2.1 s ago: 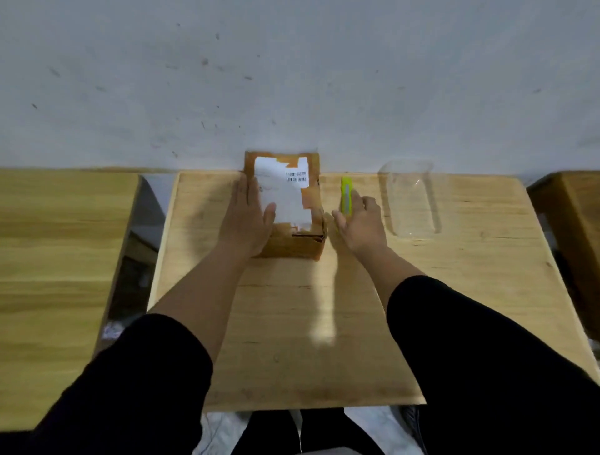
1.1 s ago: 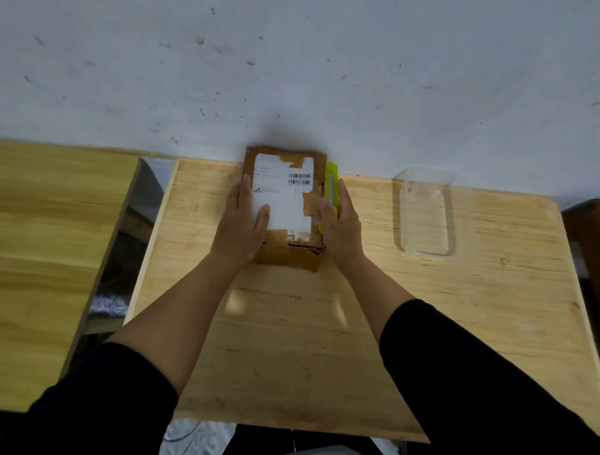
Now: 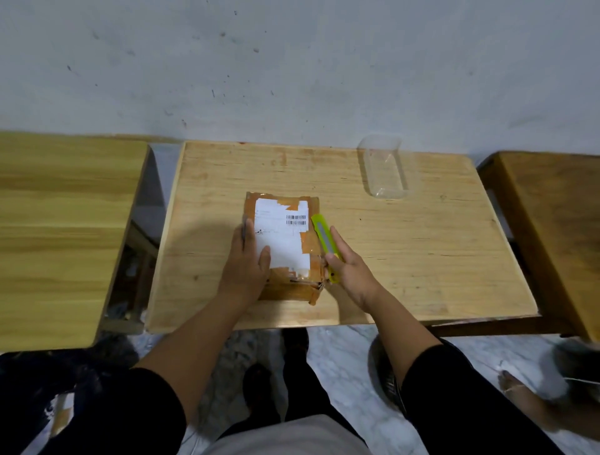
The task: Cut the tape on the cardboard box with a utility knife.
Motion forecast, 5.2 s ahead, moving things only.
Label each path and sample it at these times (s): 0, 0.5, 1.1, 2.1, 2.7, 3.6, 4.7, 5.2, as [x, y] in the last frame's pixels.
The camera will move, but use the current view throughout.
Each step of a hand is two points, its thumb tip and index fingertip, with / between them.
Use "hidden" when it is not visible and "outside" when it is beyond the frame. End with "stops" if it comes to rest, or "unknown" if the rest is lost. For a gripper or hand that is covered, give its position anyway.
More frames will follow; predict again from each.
yellow-green utility knife: [326, 244] [325, 241] [315, 195] [302, 186] [307, 186] [344, 210] [336, 268] [338, 265]
left hand: [266, 245]/[246, 216] [266, 244]/[246, 216] [260, 229]/[238, 203] [262, 221]/[239, 197] [263, 220]/[238, 198] [262, 223]/[241, 197] [257, 241]/[238, 215] [254, 242]/[238, 216]
right hand: [327, 253]/[331, 226] [321, 245]/[324, 228] [323, 204]/[314, 185] [312, 184]/[295, 178] [316, 182]/[299, 179] [349, 214]/[341, 201] [345, 271]/[339, 257] [347, 275]/[341, 253]

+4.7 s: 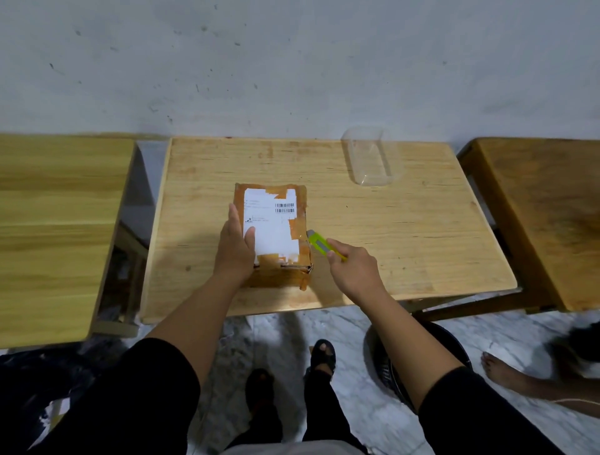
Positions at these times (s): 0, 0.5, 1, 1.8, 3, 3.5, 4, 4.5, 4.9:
cardboard box with white label: [271, 233] [273, 232] [276, 233] [274, 234] [273, 234] [273, 234] [267, 239] stops
yellow-green utility knife: [325, 248] [327, 243] [284, 264] [311, 251] [315, 252] [323, 253] [328, 191] [324, 163] [327, 161]
left hand: [250, 227]/[230, 202] [247, 227]/[230, 203] [242, 238]/[227, 214] [244, 237]/[227, 213] [244, 238]/[227, 214] [244, 237]/[228, 213] [242, 238]/[226, 216] [242, 238]/[227, 215] [262, 247]/[247, 228]
right hand: [334, 249]/[328, 237] [336, 251]/[329, 232] [301, 266]/[282, 253] [324, 251]/[304, 238] [315, 268]/[314, 234] [324, 268]/[330, 244] [330, 204]/[336, 190] [326, 168]/[330, 164] [297, 176]/[287, 175]

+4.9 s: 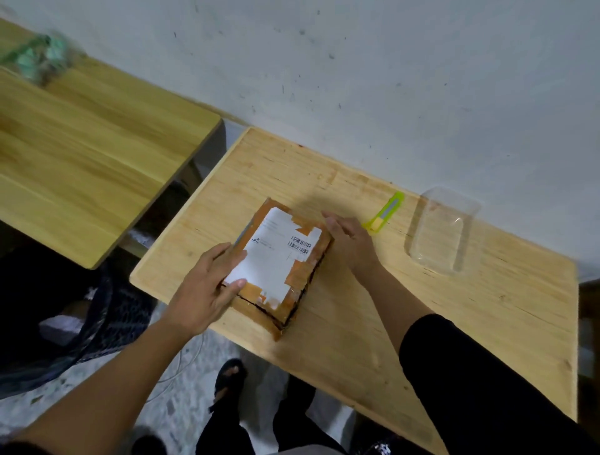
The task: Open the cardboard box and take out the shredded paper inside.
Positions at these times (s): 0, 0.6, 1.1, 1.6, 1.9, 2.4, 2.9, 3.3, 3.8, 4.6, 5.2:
cardboard box with white label: [277, 263] [295, 255] [293, 259] [302, 250] [307, 246] stops
bunch of white shredded paper: hidden hidden [266, 267] [266, 267] [291, 257] [294, 255] [300, 255] [304, 249] [310, 232] [462, 310] [414, 327]
left hand: [242, 278]/[245, 249] [258, 237]/[258, 220] [254, 281]/[259, 228] [263, 274]/[261, 222] [285, 285]/[301, 221] [299, 281]/[304, 212] [290, 288]/[302, 220] [294, 284]/[307, 211] [287, 270]/[314, 187] [442, 369]/[509, 286] [431, 382]/[441, 308]
right hand: [329, 219]/[322, 212] [339, 279]/[348, 267] [344, 282]/[342, 274] [332, 246]/[344, 228] [295, 287]/[323, 233] [285, 282]/[316, 228] [286, 281]/[314, 228] [288, 275]/[320, 218] [292, 266]/[323, 196] [447, 369]/[499, 294] [427, 375]/[468, 323]

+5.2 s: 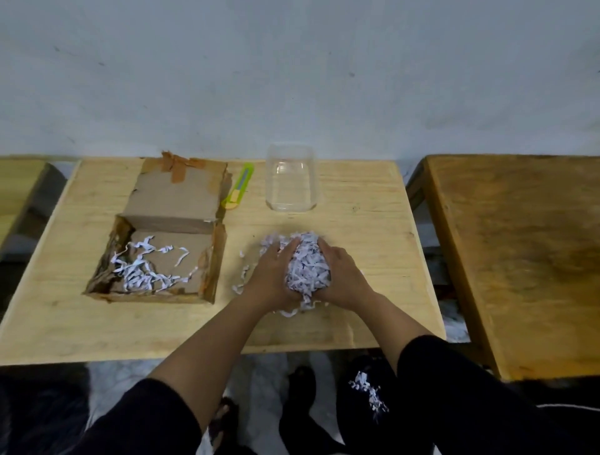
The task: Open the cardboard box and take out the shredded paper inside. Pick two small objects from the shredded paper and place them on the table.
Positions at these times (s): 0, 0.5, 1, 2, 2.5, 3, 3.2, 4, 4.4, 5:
cardboard box with white label: [164, 242] [164, 242] [164, 242] [168, 234] [163, 231] [166, 230] [162, 231] [153, 234] stops
bunch of white shredded paper: [306, 266] [310, 260] [324, 251] [324, 251] [324, 251] [324, 251] [324, 251] [324, 251] [293, 268] [290, 261]
left hand: [309, 297]/[295, 236] [298, 276]/[289, 238] [211, 263]/[215, 247] [96, 277]/[86, 257] [96, 273]/[81, 251] [99, 272]/[83, 249] [95, 271]/[86, 250] [109, 265]/[105, 244] [245, 274]/[257, 259] [261, 258]/[264, 236]
right hand: [304, 293]/[321, 238] [319, 274]/[328, 240] [264, 260]/[272, 236] [135, 253]/[124, 228] [115, 273]/[120, 229] [126, 254]/[127, 253] [131, 247]/[134, 252] [212, 231]/[214, 239] [267, 254]/[271, 245] [312, 236]/[310, 235]

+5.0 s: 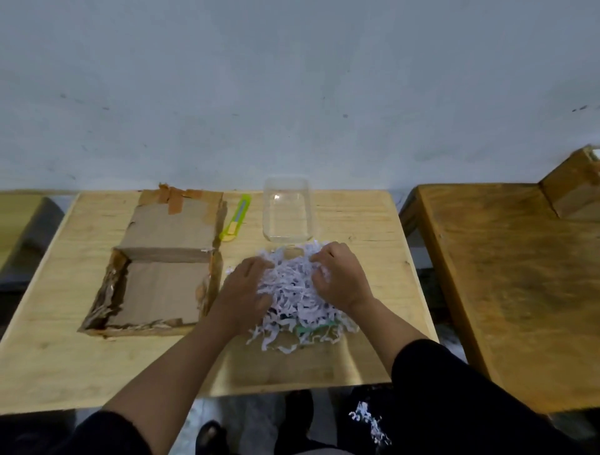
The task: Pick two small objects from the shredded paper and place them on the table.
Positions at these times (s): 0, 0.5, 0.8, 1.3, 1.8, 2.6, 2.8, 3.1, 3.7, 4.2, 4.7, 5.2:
bunch of white shredded paper: [293, 291] [292, 280] [290, 269] [283, 267] [291, 266] [296, 273] stops
small mint-green packaged item: hidden [299, 299] [299, 299] [299, 299] [299, 299] [299, 290] [307, 294] [327, 291] [355, 216] [347, 206] stops
left hand: [268, 293]/[270, 270] [274, 272]/[264, 257] [286, 289]/[289, 268] [297, 284]/[297, 276] [293, 287]/[291, 278] [291, 307]/[286, 280] [284, 308]/[286, 282] [280, 310]/[288, 292] [285, 305]/[289, 292] [291, 301]/[296, 290] [312, 327]/[308, 309] [307, 332]/[304, 307]
right hand: [317, 270]/[315, 269] [315, 271]/[317, 261] [307, 288]/[307, 283] [309, 280]/[298, 272] [319, 276]/[310, 276] [323, 294]/[317, 274] [329, 304]/[330, 285] [349, 310]/[360, 293] [362, 231]/[374, 225] [362, 221]/[368, 217] [334, 283]/[333, 281] [341, 315]/[336, 305]

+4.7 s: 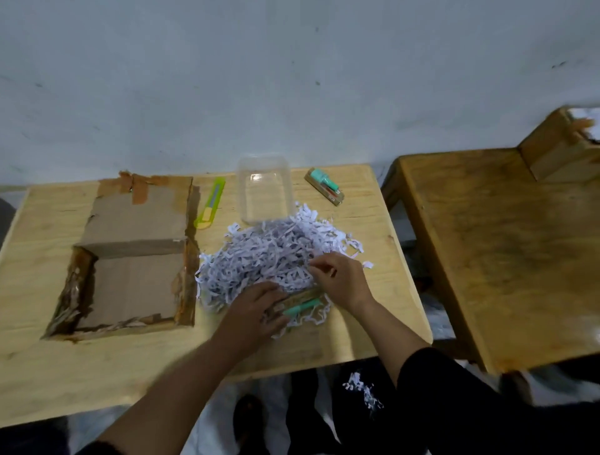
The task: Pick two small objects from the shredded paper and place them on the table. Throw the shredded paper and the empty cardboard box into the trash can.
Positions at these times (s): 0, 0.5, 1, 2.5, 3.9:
bunch of white shredded paper: [272, 257] [272, 257] [272, 257] [272, 257] [308, 267]
small mint-green packaged item: [300, 304] [296, 306] [299, 302] [333, 205] [333, 205]
left hand: [289, 316]/[285, 297] [285, 321]/[281, 294] [271, 326]/[274, 296] [273, 307]/[266, 281] [300, 289]/[301, 254]
right hand: [310, 267]/[310, 264] [321, 300]/[314, 290] [319, 305]/[319, 287] [353, 216]/[365, 210] [309, 283]/[318, 245]

